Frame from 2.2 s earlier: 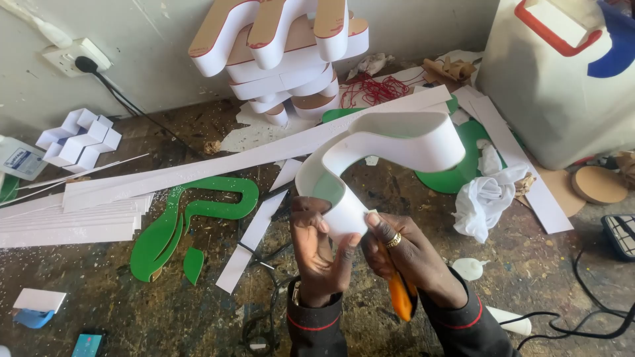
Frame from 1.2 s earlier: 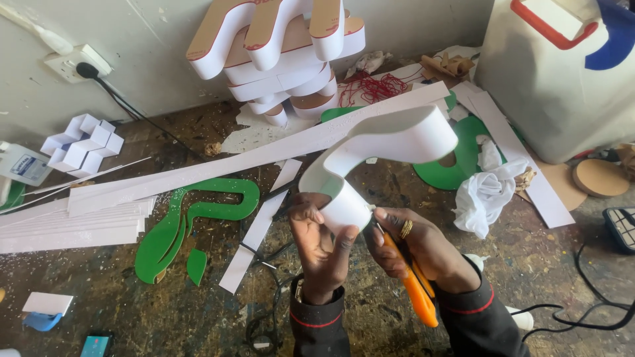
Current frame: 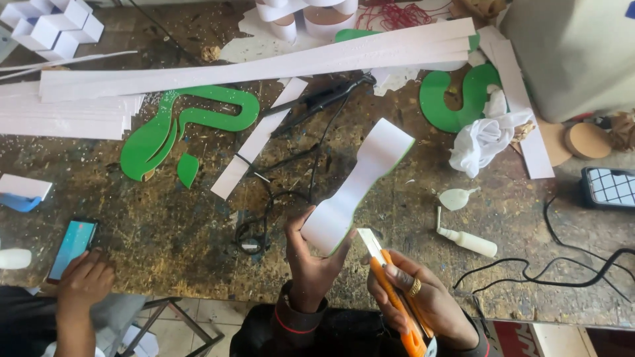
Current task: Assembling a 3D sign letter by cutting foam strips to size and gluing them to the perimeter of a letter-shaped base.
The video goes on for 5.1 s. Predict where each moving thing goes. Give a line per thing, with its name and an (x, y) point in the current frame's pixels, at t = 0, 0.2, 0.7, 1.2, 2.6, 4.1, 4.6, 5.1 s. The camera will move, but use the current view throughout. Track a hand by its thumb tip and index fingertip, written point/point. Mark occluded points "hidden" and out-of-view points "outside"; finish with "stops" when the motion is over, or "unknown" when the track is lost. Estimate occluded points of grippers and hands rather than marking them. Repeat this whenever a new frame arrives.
green and white 3D letter U: (357, 185) (366, 187) (376, 183) (386, 183) (389, 177) (392, 179) (398, 176) (399, 178)
orange utility knife: (395, 296) (393, 292) (399, 290) (408, 286) (404, 286) (402, 288) (397, 302) (406, 285)
left hand: (354, 236)/(311, 209) (356, 240)/(318, 212) (367, 240)/(335, 210) (374, 243)/(345, 210) (376, 235)/(345, 205) (377, 240)/(351, 206) (384, 243)/(359, 203) (387, 238)/(362, 200)
right hand: (387, 266)/(366, 265) (383, 258)/(366, 264) (385, 258)/(381, 272) (396, 258)/(383, 264) (388, 253)/(379, 263) (390, 258)/(386, 271) (386, 277)/(379, 287) (398, 255)/(390, 268)

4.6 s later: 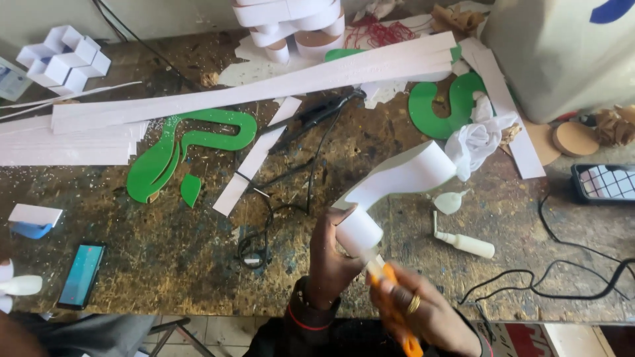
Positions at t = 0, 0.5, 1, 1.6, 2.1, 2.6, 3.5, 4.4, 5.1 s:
orange utility knife: (392, 305) (400, 289) (375, 311) (408, 288) (411, 289) (408, 287) (406, 290) (375, 314) (403, 285)
right hand: (381, 281)/(374, 291) (391, 259)/(384, 272) (366, 316)/(361, 314) (397, 260)/(389, 273) (401, 262)/(394, 275) (398, 261)/(392, 275) (396, 268)/(392, 283) (361, 310)/(360, 319) (392, 264)/(389, 279)

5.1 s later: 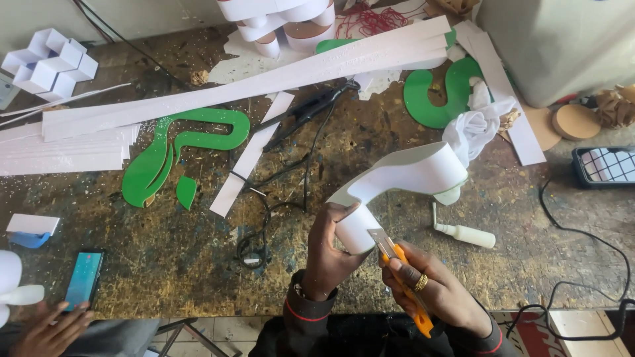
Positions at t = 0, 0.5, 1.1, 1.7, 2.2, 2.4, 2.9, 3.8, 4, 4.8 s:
green and white 3D letter U: (391, 180) (390, 181) (387, 181) (357, 187) (371, 186) (375, 187) (372, 184) (378, 188) stops
orange utility knife: (403, 281) (404, 286) (402, 298) (394, 260) (387, 276) (386, 274) (368, 281) (389, 265) (378, 270) (381, 246)
left hand: (376, 241)/(354, 206) (377, 245)/(354, 210) (368, 241)/(344, 205) (344, 234)/(309, 206) (353, 241)/(325, 210) (356, 246)/(332, 214) (359, 247)/(330, 212) (362, 253)/(339, 219) (362, 254)/(335, 218) (361, 249)/(339, 214)
right hand: (391, 260)/(388, 274) (389, 267)/(393, 281) (383, 286)/(396, 303) (366, 277)/(402, 275) (365, 242)/(374, 273) (363, 242)/(378, 273) (349, 286)/(366, 303) (365, 250)/(386, 273) (358, 279)/(390, 288) (359, 245)/(390, 267)

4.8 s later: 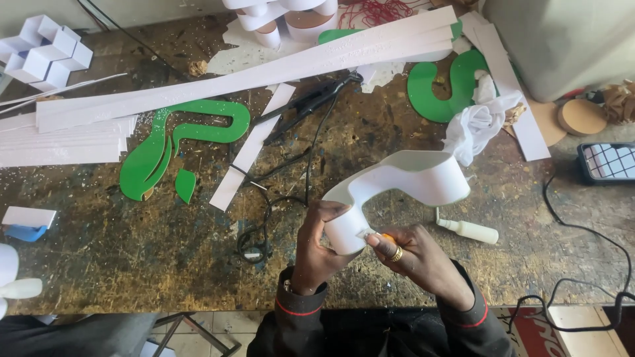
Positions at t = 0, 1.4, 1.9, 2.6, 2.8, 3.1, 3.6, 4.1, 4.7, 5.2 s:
green and white 3D letter U: (387, 181) (387, 179) (391, 181) (385, 180) (392, 180) (393, 183) (386, 176) (396, 178) (387, 178) (360, 186)
orange utility knife: (387, 241) (381, 274) (395, 238) (379, 266) (398, 236) (398, 237) (380, 279) (394, 230) (377, 285) (406, 248)
left hand: (367, 243)/(344, 208) (368, 244)/(343, 206) (371, 245)/(352, 206) (365, 239)/(343, 200) (369, 243)/(349, 204) (376, 244)/(359, 207) (367, 228)/(338, 193) (373, 234)/(353, 197) (368, 234)/(341, 196) (339, 230)/(308, 200)
right hand: (365, 239)/(396, 262) (362, 291)/(368, 278) (375, 241)/(410, 256) (358, 280)/(383, 286) (377, 237)/(417, 251) (376, 244)/(416, 255) (361, 298)/(404, 284) (377, 233)/(398, 257) (359, 305)/(403, 287) (379, 254)/(421, 263)

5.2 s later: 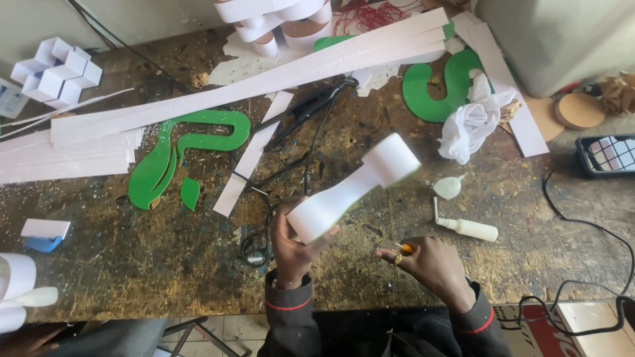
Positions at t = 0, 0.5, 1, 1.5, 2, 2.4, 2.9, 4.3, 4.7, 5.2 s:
green and white 3D letter U: (353, 188) (339, 190) (360, 207) (342, 219) (334, 198) (358, 165) outside outside stops
orange utility knife: (405, 248) (393, 241) stops
left hand: (334, 232)/(303, 203) (325, 218)/(287, 189) (341, 258)/(310, 219) (268, 215)/(271, 180) (271, 157)/(288, 144) (275, 130)/(302, 122) (296, 133)/(314, 121) (359, 141)/(356, 121) (386, 147)/(363, 121) (392, 122)/(380, 103)
right hand: (378, 255)/(420, 262) (393, 238)/(397, 227) (429, 251)/(427, 227) (401, 250)/(404, 202) (373, 273)/(395, 218) (397, 211)/(392, 175) (359, 33)/(358, 23) (362, 122)/(352, 131) (364, 126)/(356, 132) (361, 133)/(359, 133)

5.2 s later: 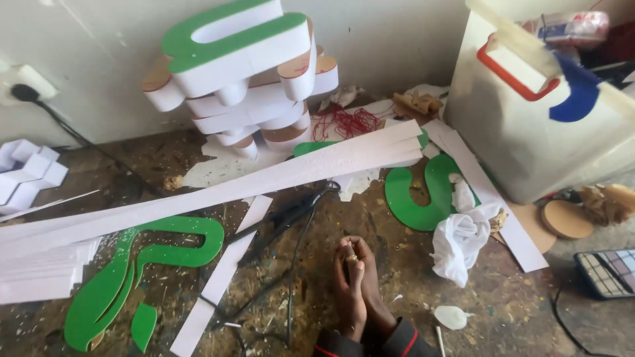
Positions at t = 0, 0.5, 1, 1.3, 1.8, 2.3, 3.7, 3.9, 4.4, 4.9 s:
bunch of long white foam strips: (203, 198) (203, 198) (203, 198) (197, 194) (192, 206) (207, 207) stops
narrow hooked green and white 3D letter: (316, 148) (316, 148) (316, 148) (316, 148) (316, 148) (341, 153) hidden (230, 41) hidden hidden
left hand: (379, 250)/(364, 224) (349, 252)/(348, 235) (334, 254)/(332, 233) (319, 244)/(324, 228) (314, 243)/(318, 239) (325, 245)/(330, 239) (340, 246)/(350, 238) (314, 235)/(333, 226) (297, 239)/(315, 221) (408, 226)/(403, 199)
right hand: (344, 250)/(342, 249) (348, 249)/(344, 257) (353, 207)/(353, 205) (345, 154)/(348, 156) (359, 193)/(350, 196) (368, 162)/(361, 136) unknown

